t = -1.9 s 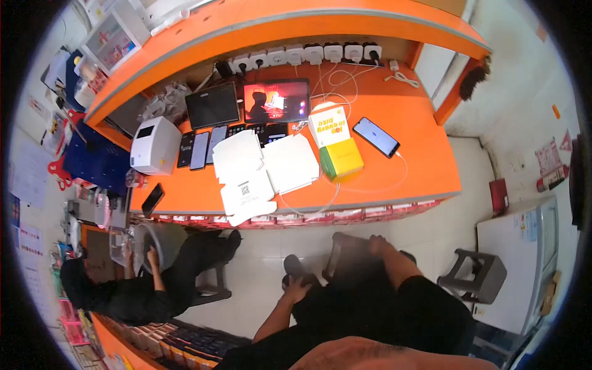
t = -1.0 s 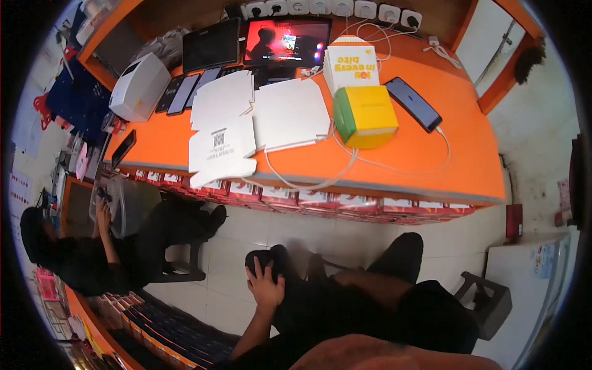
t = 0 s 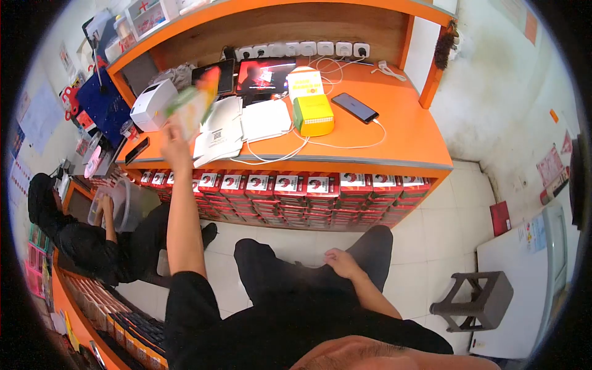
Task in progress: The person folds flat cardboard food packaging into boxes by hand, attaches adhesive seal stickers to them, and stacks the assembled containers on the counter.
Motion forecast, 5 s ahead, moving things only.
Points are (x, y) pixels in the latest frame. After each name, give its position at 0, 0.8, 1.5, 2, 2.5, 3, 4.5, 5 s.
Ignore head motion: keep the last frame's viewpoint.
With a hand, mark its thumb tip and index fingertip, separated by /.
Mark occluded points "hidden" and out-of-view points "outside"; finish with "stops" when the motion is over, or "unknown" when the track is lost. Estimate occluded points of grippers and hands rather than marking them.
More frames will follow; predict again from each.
printed cardboard food box blank: (191, 104) (232, 256) (227, 272) (214, 280) (225, 271) (218, 281) (249, 269) (260, 245)
left hand: (175, 127)/(173, 127) (268, 295)/(270, 287) (268, 290)/(267, 293) (258, 295)/(259, 294) (255, 292)/(255, 289) (251, 292)/(251, 288) (271, 265)/(270, 266) (270, 240)/(270, 239)
right hand: (325, 259)/(327, 254) (266, 273)/(263, 269) (271, 285)/(271, 283) (262, 291)/(262, 288) (253, 293)/(252, 291) (253, 288)/(253, 285) (277, 262)/(274, 256) (280, 236)/(278, 234)

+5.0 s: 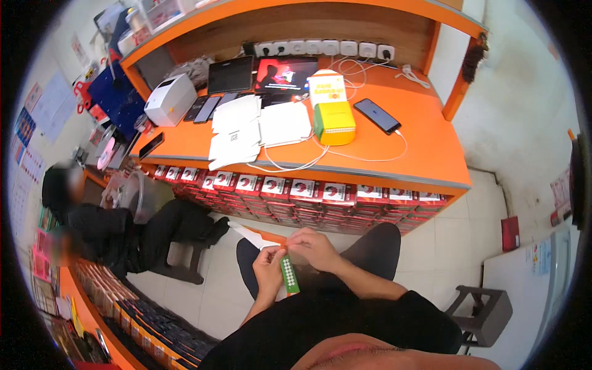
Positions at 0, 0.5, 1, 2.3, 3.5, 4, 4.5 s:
printed cardboard food box blank: (272, 250) (277, 230) (262, 231) (272, 216) (285, 232) (298, 238) (263, 227)
left hand: (283, 250)/(283, 249) (285, 235)/(282, 229) (277, 235)/(274, 224) (287, 230)/(283, 218) (282, 228)/(277, 225) (286, 226)/(282, 224) (283, 230)/(283, 224)
right hand: (293, 248)/(292, 245) (295, 235)/(294, 233) (286, 238)/(285, 230) (290, 230)/(292, 225) (299, 226)/(298, 216) (290, 217)/(289, 216) (289, 226)/(288, 221)

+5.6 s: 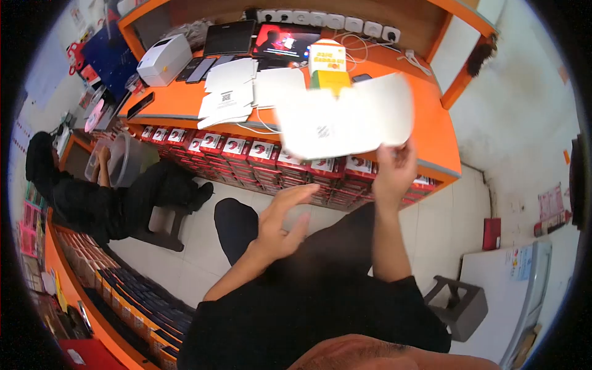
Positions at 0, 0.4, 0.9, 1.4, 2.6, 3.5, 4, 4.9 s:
printed cardboard food box blank: (344, 118) (405, 97) (405, 97) (405, 97) (405, 97) (405, 97) (419, 108) (243, 211)
left hand: (303, 212)/(308, 186) (254, 223)/(238, 207) (259, 211)/(248, 201) (344, 218)/(342, 209) (300, 199)/(291, 194) (359, 130)/(362, 117) (395, 155)/(395, 150) (290, 233)/(285, 222)
right hand: (381, 144)/(402, 129) (396, 178)/(425, 170) (386, 241)/(413, 244) (397, 233)/(414, 238) (398, 239)/(415, 245) (391, 239)/(413, 240) (398, 230)/(407, 233) (290, 211)/(285, 203)

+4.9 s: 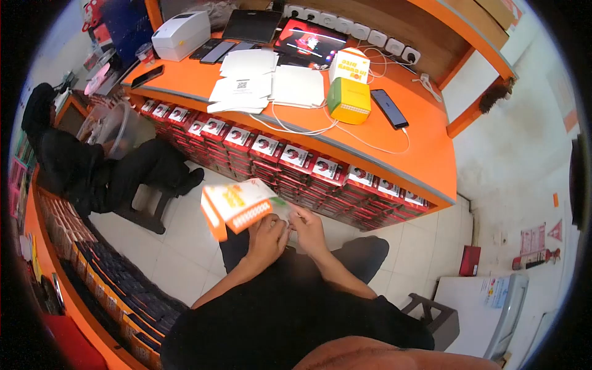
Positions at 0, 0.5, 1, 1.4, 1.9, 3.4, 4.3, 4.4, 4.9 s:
printed cardboard food box blank: (240, 205) (279, 197) (255, 188) (251, 196) (268, 187) (276, 209) (251, 217) (257, 226) (262, 219)
left hand: (288, 236)/(284, 224) (303, 230)/(303, 218) (295, 214)/(293, 212) (294, 216)/(294, 214) (295, 218)/(295, 216) (298, 220)/(297, 208) (289, 213)/(286, 204) (292, 219)/(288, 209) (296, 218)/(293, 208)
right hand: (292, 214)/(287, 205) (317, 209)/(310, 206) (304, 217)/(307, 211) (309, 215)/(308, 213) (311, 215)/(307, 214) (305, 225)/(305, 206) (302, 215)/(304, 209) (299, 215)/(301, 210) (310, 212)/(309, 210)

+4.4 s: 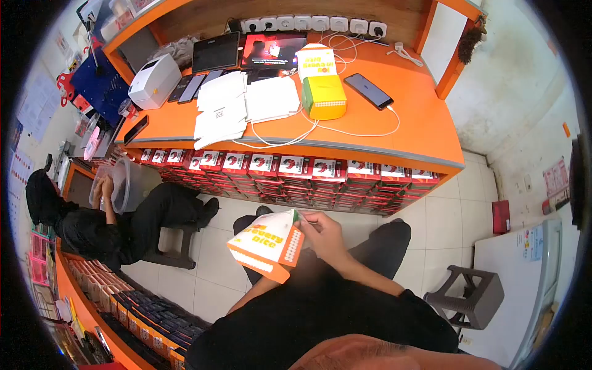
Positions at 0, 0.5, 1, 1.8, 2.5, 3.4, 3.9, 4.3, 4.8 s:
printed cardboard food box blank: (268, 242) (272, 235) (278, 234) (272, 237) (279, 212) (294, 235) (303, 231) (293, 227) (284, 217)
left hand: (298, 229)/(291, 220) (302, 227)/(297, 217) (288, 226)/(292, 216) (294, 226)/(288, 216) (312, 233)/(308, 226) (296, 216)/(294, 217) (299, 215)/(299, 214) (297, 217)/(292, 212) (292, 215)/(292, 208)
right hand: (301, 224)/(302, 218) (311, 219)/(310, 217) (310, 225)/(310, 220) (305, 219)/(309, 214) (296, 243)/(289, 218) (304, 221)/(304, 213) (313, 210)/(311, 209) (304, 219)/(305, 214) (305, 226)/(306, 219)

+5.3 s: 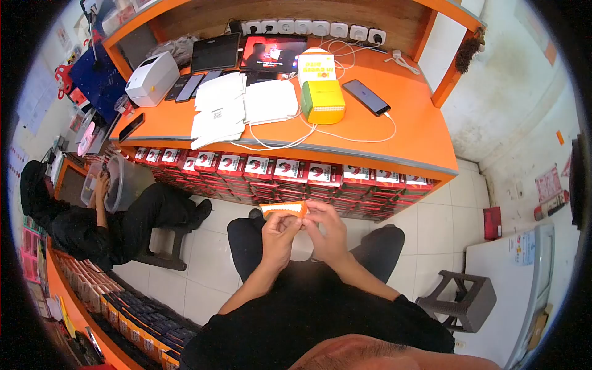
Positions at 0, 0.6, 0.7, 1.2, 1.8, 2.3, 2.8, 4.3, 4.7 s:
printed cardboard food box blank: (290, 220) (302, 237) (305, 238) (309, 244) (336, 219) (410, 158) (518, 105) (309, 227) (292, 222)
left hand: (299, 222)/(297, 213) (275, 202)/(292, 201) (280, 202)/(292, 198) (295, 211)/(300, 208) (312, 204)/(307, 186) (448, 369)/(457, 359) (414, 367)/(420, 361) (310, 224)/(284, 197) (315, 228)/(310, 215)
right hand: (305, 222)/(308, 216) (322, 206)/(321, 201) (317, 211)/(308, 220) (316, 208)/(311, 212) (346, 206)/(344, 208) (427, 142)/(429, 135) (539, 104)/(538, 98) (321, 223)/(320, 213) (306, 243)/(304, 210)

